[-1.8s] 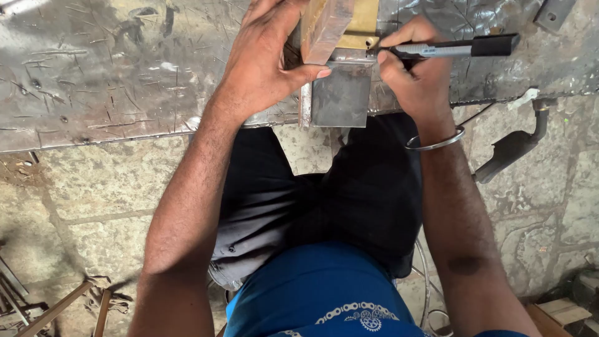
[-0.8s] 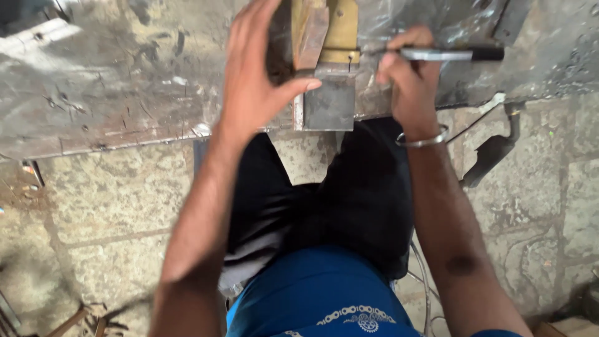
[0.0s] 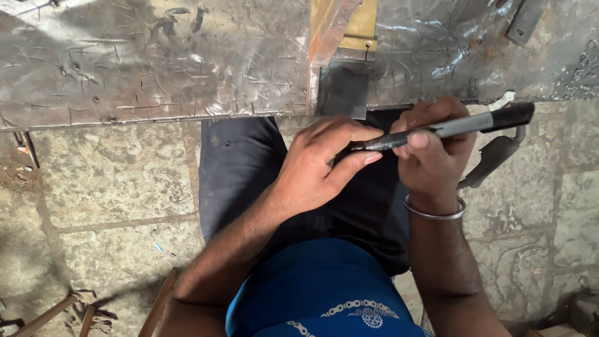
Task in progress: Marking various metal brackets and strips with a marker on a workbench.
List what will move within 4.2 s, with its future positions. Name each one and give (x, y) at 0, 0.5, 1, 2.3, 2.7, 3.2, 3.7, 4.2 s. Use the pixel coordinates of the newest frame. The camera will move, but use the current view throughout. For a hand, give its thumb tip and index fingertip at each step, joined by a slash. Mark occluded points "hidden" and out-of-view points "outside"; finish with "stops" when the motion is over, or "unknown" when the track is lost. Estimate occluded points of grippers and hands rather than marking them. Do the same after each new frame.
black and grey marker: (444, 129) (432, 131) (470, 135) (348, 109) (345, 104) (332, 98) (391, 20) (393, 29)
yellow bracket with holes: (357, 25) (357, 25) (357, 25) (379, 57) (385, 54) (363, 52) (330, 53) (321, 52)
dark steel bracket with post: (339, 82) (339, 82) (339, 82) outside outside outside outside outside
left hand: (375, 158)/(376, 137) (362, 138)/(360, 139) (354, 136)/(345, 105) outside outside outside (325, 48)/(307, 20) (326, 50)/(307, 25)
right hand: (414, 135)/(423, 134) (395, 136)/(401, 125) (445, 128)/(436, 107) (330, 103)/(345, 91) (325, 102)/(337, 92) (313, 99)/(323, 87) (360, 40)/(380, 11) (361, 40)/(380, 16)

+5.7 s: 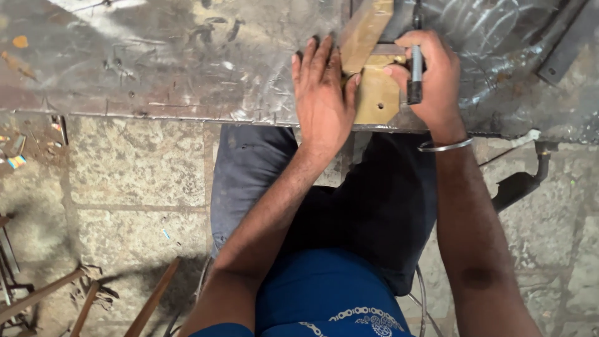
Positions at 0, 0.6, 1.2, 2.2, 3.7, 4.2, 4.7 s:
black and grey marker: (416, 54) (420, 56) (418, 59) (416, 55) (415, 63) (456, 52) (467, 48)
left hand: (356, 76)/(334, 51) (362, 81)/(336, 54) (366, 75)/(336, 51) (365, 76)/(332, 41) (357, 83)/(354, 28) stops
right hand: (382, 69)/(404, 47) (387, 69)/(406, 49) (383, 71)/(404, 50) (383, 71)/(403, 49) (386, 72)/(406, 50) (442, 43)/(428, 35) (425, 47)/(430, 35)

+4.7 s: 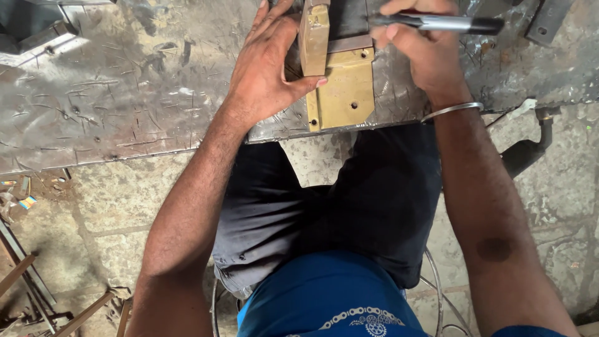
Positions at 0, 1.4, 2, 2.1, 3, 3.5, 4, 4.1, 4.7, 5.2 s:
black and grey marker: (438, 22) (433, 21) (433, 21) (432, 21) (432, 19) (432, 21) (430, 19) (430, 17) (453, 23) (424, 44)
yellow bracket with holes: (338, 84) (334, 85) (335, 86) (334, 86) (335, 85) (335, 84) (333, 84) (335, 82) (336, 78) (319, 100)
dark steel bracket with post: (343, 23) (339, 24) (340, 25) (339, 26) (340, 26) (341, 26) (340, 26) (342, 23) (339, 13) (334, 11)
left hand: (323, 80)/(309, 24) (321, 83)/(306, 24) (321, 84)/(307, 29) (321, 84)/(306, 29) (320, 85)/(305, 29) (321, 84)/(304, 28) (320, 84)/(305, 30) (321, 82)/(306, 28) (335, 74)/(291, 6) outside
right hand: (392, 28)/(394, 14) (379, 42)/(383, 40) (378, 44)/(382, 40) (378, 43)/(382, 39) (377, 35)/(381, 31) (380, 42)/(385, 38) (377, 36)/(381, 33) (377, 32)/(380, 28) outside (398, 17)/outside

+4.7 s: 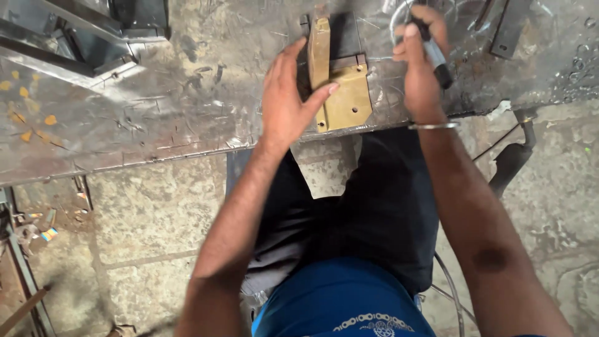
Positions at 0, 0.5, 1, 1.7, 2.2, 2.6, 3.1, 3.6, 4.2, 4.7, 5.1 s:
black and grey marker: (430, 49) (409, 65) (399, 72) (399, 80) (389, 94) (406, 47) outside outside (378, 86) (369, 94) (373, 78)
yellow bracket with holes: (341, 94) (327, 112) (327, 112) (327, 112) (327, 112) (327, 112) (327, 112) (327, 112) (327, 112) (326, 106) (330, 93)
dark steel bracket with post: (341, 45) (337, 43) (142, 78) (143, 130) (137, 109) stops
dark steel bracket with post: hidden hidden hidden hidden hidden outside outside (344, 49) (327, 41) (326, 47) (333, 42)
left hand: (340, 90)/(304, 41) (298, 26)/(326, 20) (71, 29)/(91, 65) (45, 85)/(67, 103) (187, 108)/(131, 84) (221, 62)/(223, 45) (233, 127)/(229, 116) (291, 29)/outside (278, 27)/(309, 26) (310, 61)/(300, 30) (322, 73)/(296, 22)
right hand: (406, 30)/(406, 16) (386, 47)/(389, 31) (377, 61)/(379, 46) (375, 68)/(375, 52) (373, 72)/(377, 57) (392, 28)/(422, 7) outside outside (356, 68)/(369, 45) (344, 96)/(350, 64) (348, 73)/(355, 45)

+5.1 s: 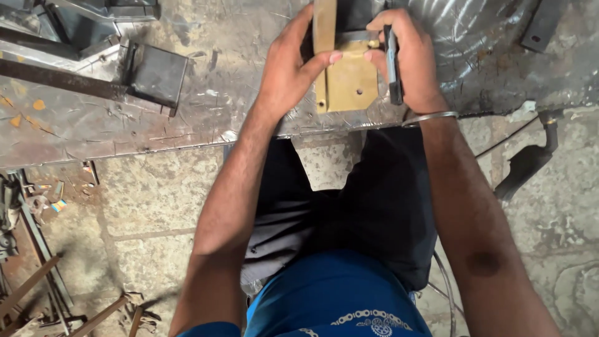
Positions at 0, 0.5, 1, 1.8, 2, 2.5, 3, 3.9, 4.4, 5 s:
black and grey marker: (391, 60) (391, 52) (380, 72) (365, 60) (364, 62) (359, 64) (360, 62) (472, 4) (442, 14) (437, 15)
yellow bracket with holes: (344, 74) (348, 67) (349, 68) (356, 65) (355, 66) (350, 69) (349, 67) (348, 69) stops
dark steel bracket with post: (352, 21) (352, 12) (352, 11) (333, 5) (333, 7) (347, 11) (353, 7) (356, 14) stops
left hand: (338, 53)/outside (330, 60)/(310, 31) (329, 57)/(312, 39) (337, 54)/(315, 36) (336, 54)/(314, 38) (342, 53)/(313, 32) (344, 51)/(314, 36) (332, 63)/(326, 7) stops
right hand: (365, 53)/(375, 24) (364, 49)/(375, 18) (371, 54)/(387, 35) (351, 51)/(362, 19) (351, 50)/(363, 23) (354, 46)/(357, 26) (354, 45)/(355, 22) (453, 0)/outside (396, 32)/(396, 26) (389, 35)/(391, 33)

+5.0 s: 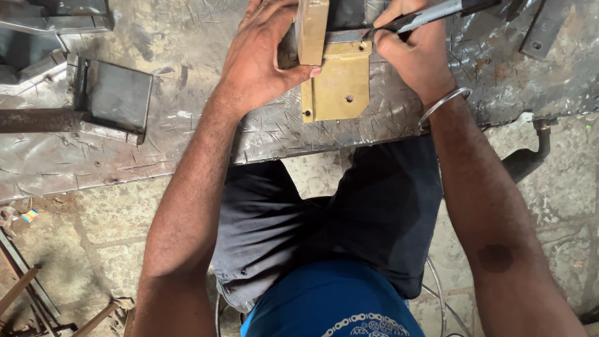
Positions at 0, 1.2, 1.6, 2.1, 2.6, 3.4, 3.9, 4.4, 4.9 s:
black and grey marker: (434, 13) (433, 15) (435, 15) (435, 17) (437, 14) (441, 5) (390, 49) (391, 51) (351, 129)
yellow bracket with holes: (334, 78) (332, 79) (333, 80) (333, 80) (333, 80) (333, 65) (330, 73) (294, 98) (223, 68)
dark steel bracket with post: (343, 19) (341, 22) (342, 23) (343, 24) (343, 24) outside outside outside (360, 75)
left hand: (318, 73)/(309, 11) (317, 75)/(305, 8) (317, 75)/(306, 5) (317, 75)/(304, 8) (316, 74)/(304, 6) (316, 60)/outside (315, 54)/outside (268, 78)/(246, 73) (189, 53)/(165, 46)
right hand: (381, 35)/(383, 33) (382, 36)/(381, 30) (380, 34)/(380, 26) (381, 37)/(381, 33) (381, 32)/(382, 31) outside (361, 40)/outside (361, 35)/outside (342, 114)/(345, 101)

